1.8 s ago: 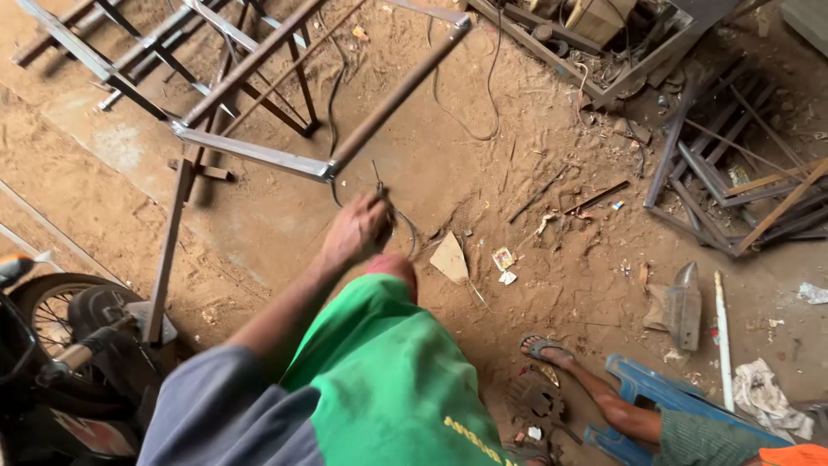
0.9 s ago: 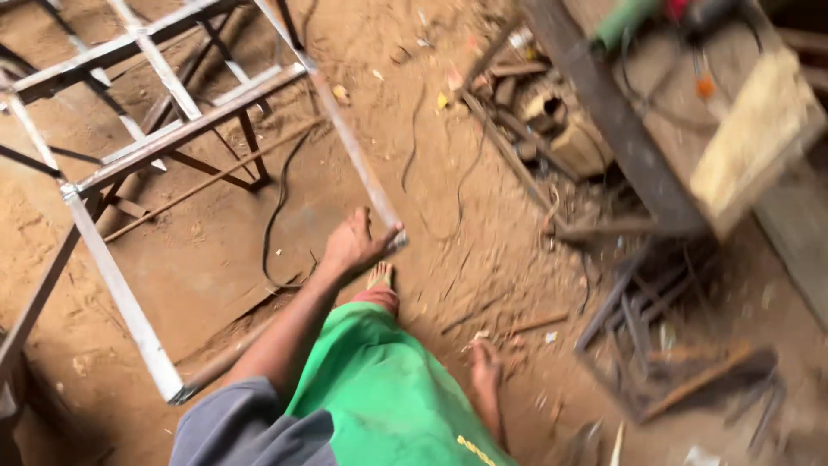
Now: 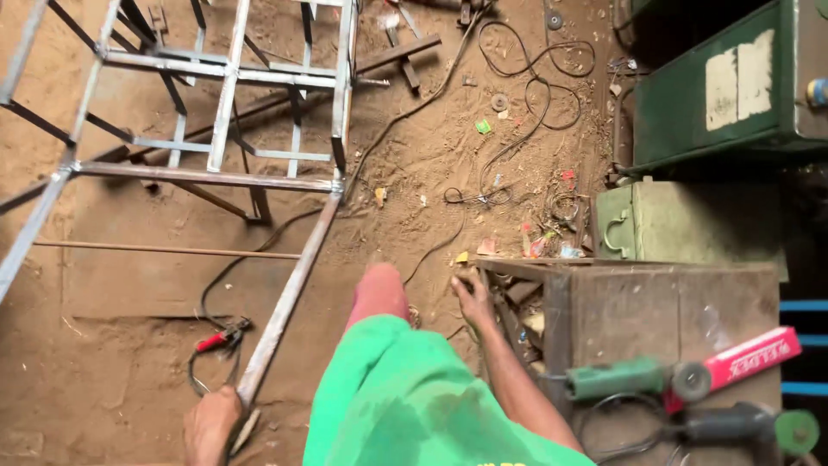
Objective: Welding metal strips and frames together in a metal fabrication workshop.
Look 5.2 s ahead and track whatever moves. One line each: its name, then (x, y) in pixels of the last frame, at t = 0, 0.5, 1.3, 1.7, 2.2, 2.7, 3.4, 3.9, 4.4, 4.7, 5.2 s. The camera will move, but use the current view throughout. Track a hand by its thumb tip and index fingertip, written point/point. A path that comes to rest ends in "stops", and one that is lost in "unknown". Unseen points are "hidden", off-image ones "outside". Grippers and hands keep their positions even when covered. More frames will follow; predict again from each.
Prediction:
rusty steel tube with crosspieces: (274, 101) (274, 101) (274, 101) (325, 118) (335, 108) (344, 104) (332, 114) (344, 118) (342, 101) (337, 100) (284, 103)
wide rusty steel beam with crosspieces: hidden outside outside (459, 2) hidden hidden (419, 34) (387, 35) (370, 13) (367, 11) outside
left hand: (245, 392)/(235, 392) (400, 118)/(383, 109) (429, 50)/(412, 38) (408, 45)/(405, 43) (433, 43)/(425, 39) (435, 41)/(435, 32) (410, 56)/(409, 50) (422, 66)/(421, 65) (418, 58)/(414, 61) (414, 61)/(414, 58) (450, 80)/(441, 70)
right hand: (454, 278)/(456, 273) (540, 171)/(537, 175) (492, 24)/(497, 4) outside unknown

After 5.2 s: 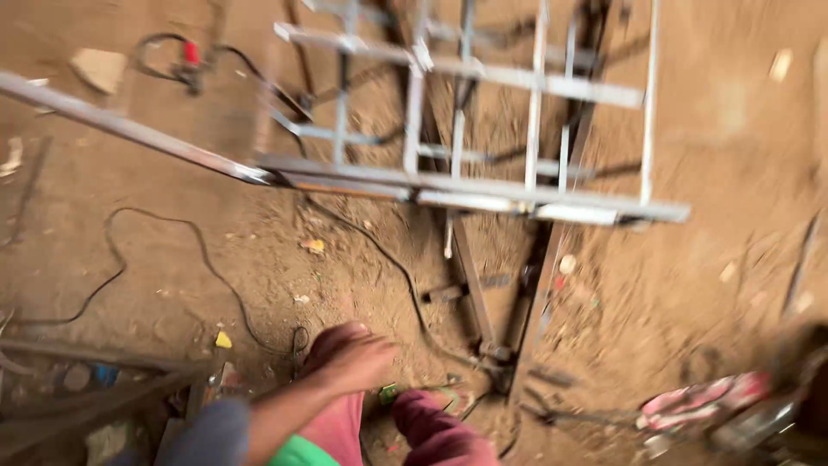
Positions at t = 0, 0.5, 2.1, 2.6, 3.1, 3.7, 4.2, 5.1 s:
red-handled welding electrode holder: (192, 62) (192, 62) (192, 62) (192, 62) (192, 62) (192, 62) (184, 64) outside
left hand: (376, 363)/(397, 351) (163, 404)/(159, 399) unknown
right hand: (554, 441)/(571, 439) (477, 397)/(491, 394) outside outside outside (183, 55)/(173, 61) (197, 66)/(193, 68) outside

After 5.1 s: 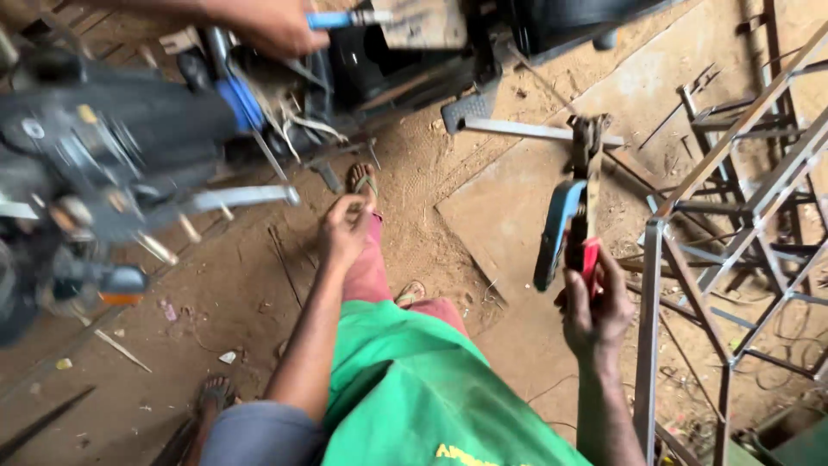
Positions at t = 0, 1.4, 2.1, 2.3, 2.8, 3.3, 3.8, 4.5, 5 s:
red-handled welding electrode holder: (586, 227) (545, 83) (546, 89) (577, 147) (582, 165) (556, 148) (552, 148) (534, 130) (535, 130)
left hand: (371, 203)/(365, 199) (406, 57)/(381, 43) (408, 62)/(386, 43) (405, 72)/(384, 49) (398, 207)/(392, 190) (396, 213)/(391, 194) (387, 214)/(382, 195) (381, 218)/(376, 200) (379, 222)/(375, 202)
right hand: (573, 267)/(594, 241) (549, 139)/(572, 103) (548, 145)/(571, 113) (565, 191)/(595, 164) (574, 198)/(588, 188) (545, 178)/(556, 170) (541, 178)/(551, 172) (521, 164)/(533, 155) (522, 166)/(535, 157)

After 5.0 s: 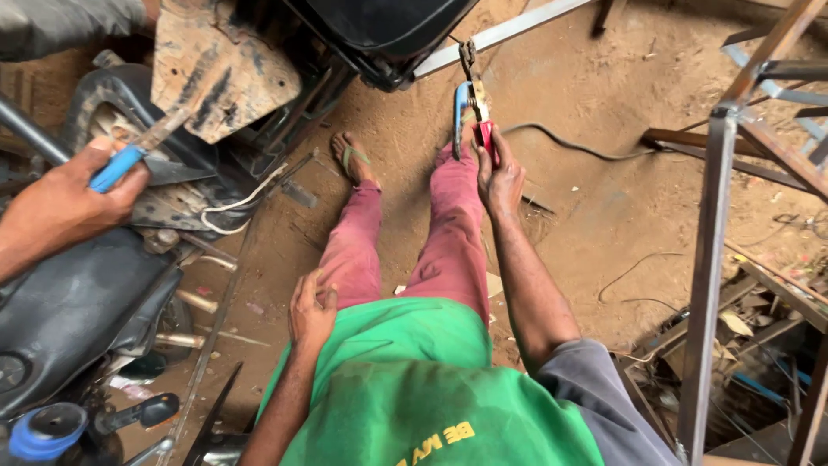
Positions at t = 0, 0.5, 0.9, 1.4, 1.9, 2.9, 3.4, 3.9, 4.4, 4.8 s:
red-handled welding electrode holder: (480, 110) (485, 108) (525, 134) (541, 198) (566, 128) (531, 156) stops
grey angle iron strip: (511, 28) (511, 28) (511, 28) (511, 28) (511, 28) (516, 62) (518, 62) (523, 73) (526, 57) (547, 9)
left hand: (336, 290)/(324, 270) (337, 287)/(326, 269) (333, 279)/(323, 260) (404, 232)/(396, 218) (457, 181)/(449, 161) (438, 199)/(426, 180) (442, 196)/(430, 176) stops
right hand: (483, 152)/(497, 132) (489, 140)/(502, 118) (505, 169)/(532, 155) (541, 216)/(556, 219) (549, 141)/(566, 145) (500, 51)/(514, 21) (507, 42)/(516, 25) (514, 51)/(519, 35) (536, 36)/(550, 14) outside

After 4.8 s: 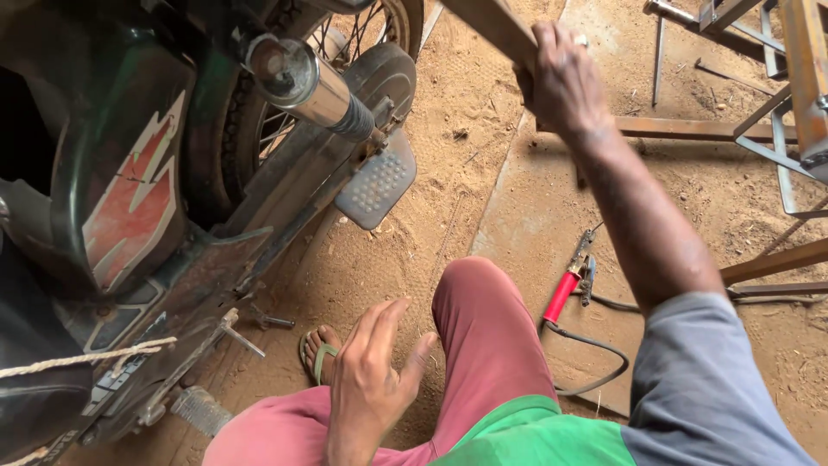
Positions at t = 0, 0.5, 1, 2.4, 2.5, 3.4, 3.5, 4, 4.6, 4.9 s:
grey angle iron strip: (507, 36) (493, 27) (498, 37) outside outside (511, 1) (507, 8) (494, 22) (475, 70) (440, 84)
left hand: (427, 336)/(403, 300) (424, 340)/(398, 305) (432, 332)/(407, 297) (441, 333)/(415, 298) (440, 334)/(413, 300) (439, 328)/(410, 295) (439, 328)/(410, 295) (444, 327)/(414, 292) stops
right hand: (523, 63)/(543, 36) (508, 63)/(527, 32) (502, 62)/(534, 14) (512, 45)/outside (511, 46)/outside (522, 52)/(546, 1) (519, 56)/(540, 13) (512, 69)/(529, 30) (491, 96)/(500, 52) (461, 108)/(461, 54)

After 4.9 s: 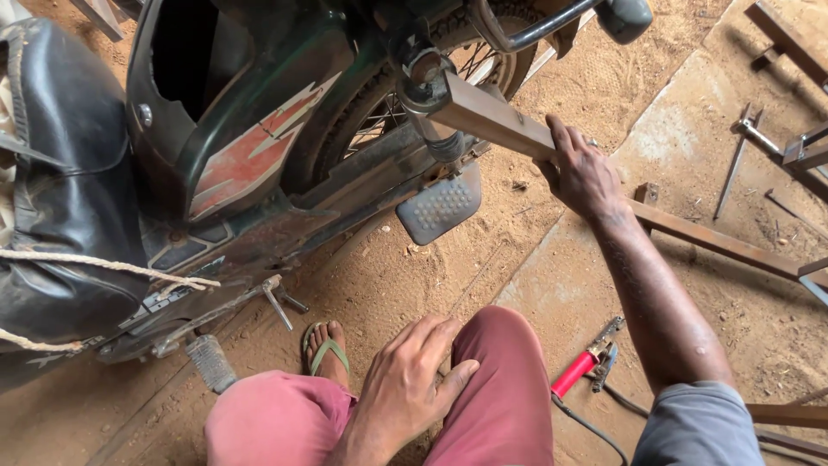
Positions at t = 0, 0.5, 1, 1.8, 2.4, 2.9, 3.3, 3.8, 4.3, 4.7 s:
grey angle iron strip: (524, 133) (501, 201) (502, 268) outside hidden hidden (773, 78) (714, 72) (635, 106) (671, 69)
right hand: (538, 161)/(555, 114) (537, 217)/(545, 186) (543, 288)/(560, 249) outside unknown

